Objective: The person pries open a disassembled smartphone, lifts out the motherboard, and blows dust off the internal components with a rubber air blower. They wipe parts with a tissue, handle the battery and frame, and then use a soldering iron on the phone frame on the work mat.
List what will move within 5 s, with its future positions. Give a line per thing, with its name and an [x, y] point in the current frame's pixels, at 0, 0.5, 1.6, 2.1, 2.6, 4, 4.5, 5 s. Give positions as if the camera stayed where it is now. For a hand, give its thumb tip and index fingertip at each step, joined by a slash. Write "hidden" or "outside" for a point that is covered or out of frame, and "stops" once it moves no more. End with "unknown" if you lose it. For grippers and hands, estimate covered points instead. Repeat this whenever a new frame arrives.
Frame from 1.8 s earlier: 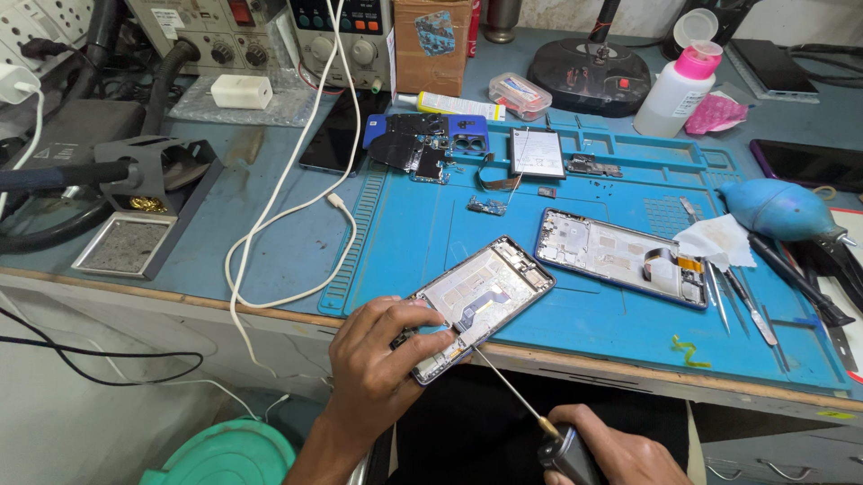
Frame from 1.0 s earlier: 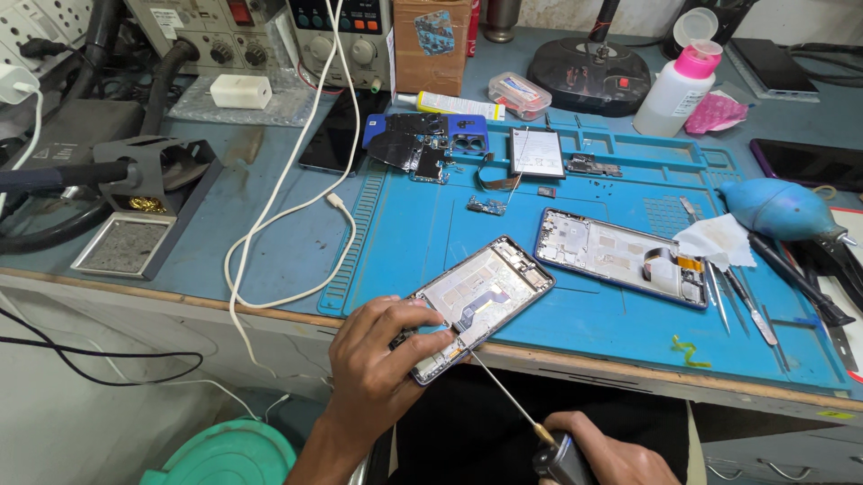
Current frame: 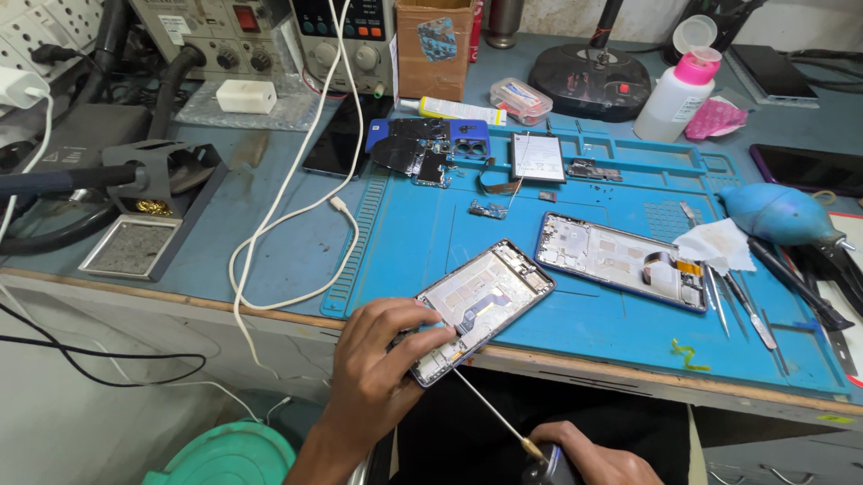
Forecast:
metal tweezers: [719, 302] [719, 302] [719, 302] [719, 302] [719, 302] [737, 237] [629, 283] [580, 302]
left hand: [450, 361]/[449, 328] [410, 441]/[420, 423] [293, 419]/[298, 398] [368, 401]/[351, 360] [455, 375]/[442, 314] [455, 376]/[438, 317] [460, 375]/[451, 322] [467, 374]/[452, 327]
right hand: [549, 456]/[537, 432] [568, 480]/[552, 446] [829, 305]/[830, 276] [840, 277]/[842, 256] [724, 261]/[732, 237] [753, 158]/[763, 174] [618, 297]/[628, 271] [572, 313]/[593, 297]

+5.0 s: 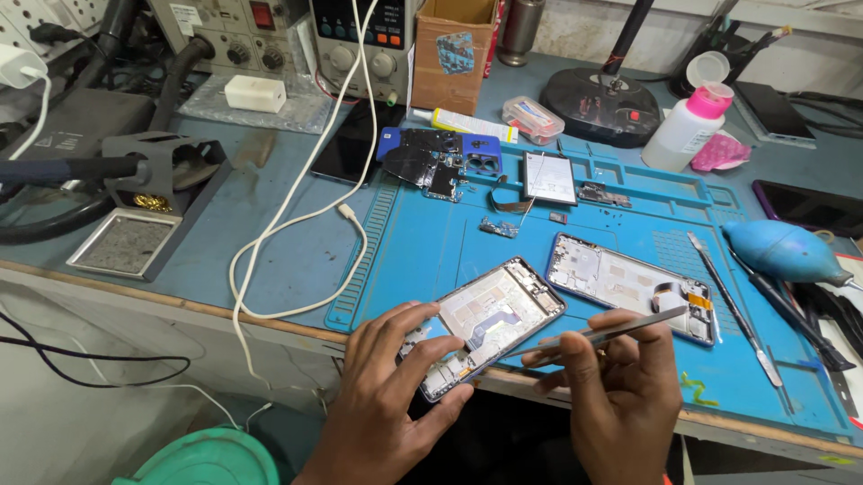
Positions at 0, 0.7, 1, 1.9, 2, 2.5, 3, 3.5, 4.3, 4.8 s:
phone frame with blue patch and dark flex cable: [481, 326] [479, 324] [473, 323] [486, 329] [489, 332] [501, 329] stops
metal tweezers: [600, 333] [588, 343] [571, 345] [592, 384] [582, 390] [586, 397] [594, 378] [590, 377] [591, 376] [601, 387]
left hand: [466, 393]/[454, 344] [464, 389]/[454, 340] [462, 386]/[454, 341] [439, 386]/[450, 341] [440, 383]/[454, 337] [451, 380]/[462, 337] [452, 376]/[461, 344] [450, 376]/[457, 347] [477, 375]/[469, 359] [476, 371]/[473, 359]
right hand: [575, 337]/[596, 321] [550, 345]/[582, 330] [543, 346]/[572, 334] [563, 375]/[572, 364] [553, 382]/[565, 370] [551, 385]/[569, 371] [567, 370]/[573, 361] [578, 369]/[576, 362] [580, 370]/[578, 361] [579, 375]/[586, 365]

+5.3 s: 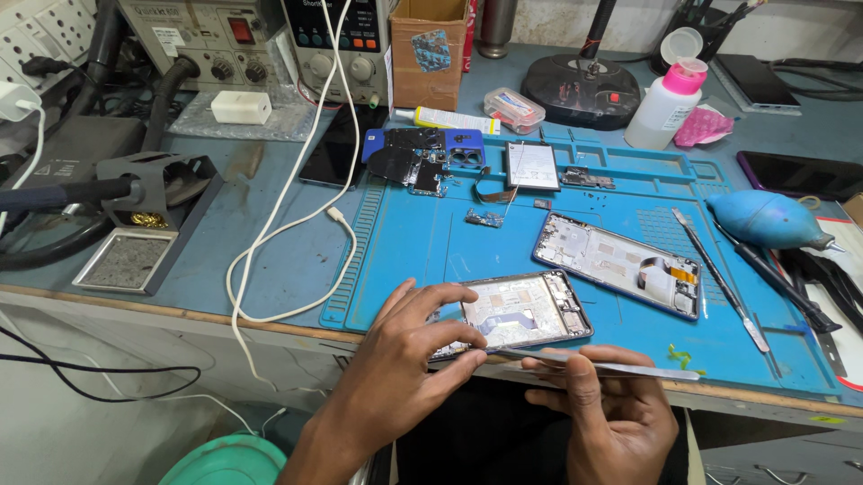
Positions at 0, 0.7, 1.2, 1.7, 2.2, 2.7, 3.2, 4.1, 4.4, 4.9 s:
metal tweezers: [601, 364] [601, 370] [597, 366] [601, 371] [598, 375] [600, 367] [555, 352] [627, 311] stops
right hand: [579, 353]/[583, 343] [575, 358]/[582, 349] [573, 357]/[577, 346] [574, 360]/[579, 348] [567, 363]/[573, 351] [572, 357]/[577, 346] [529, 355]/[526, 336] [577, 332]/[569, 327] [583, 330]/[569, 319] [580, 326]/[570, 318]

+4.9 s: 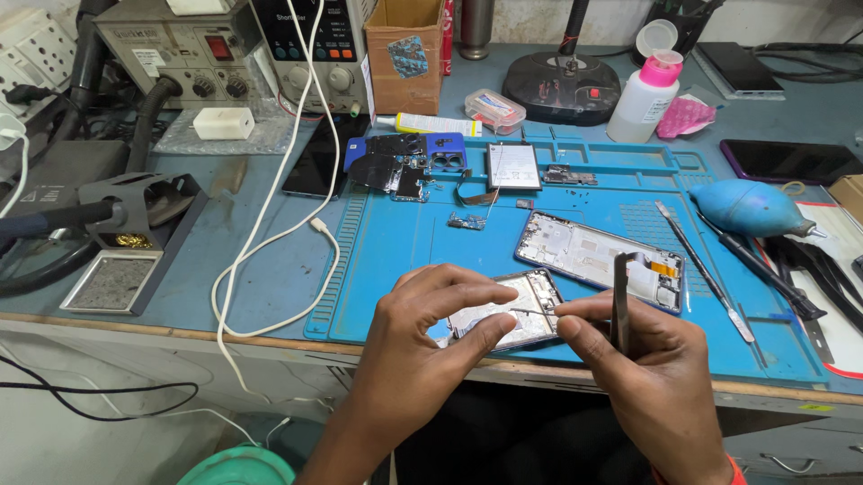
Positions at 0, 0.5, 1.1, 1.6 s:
left hand: [512, 324]/[510, 297] [519, 322]/[513, 311] [516, 328]/[514, 311] [508, 321]/[501, 312]

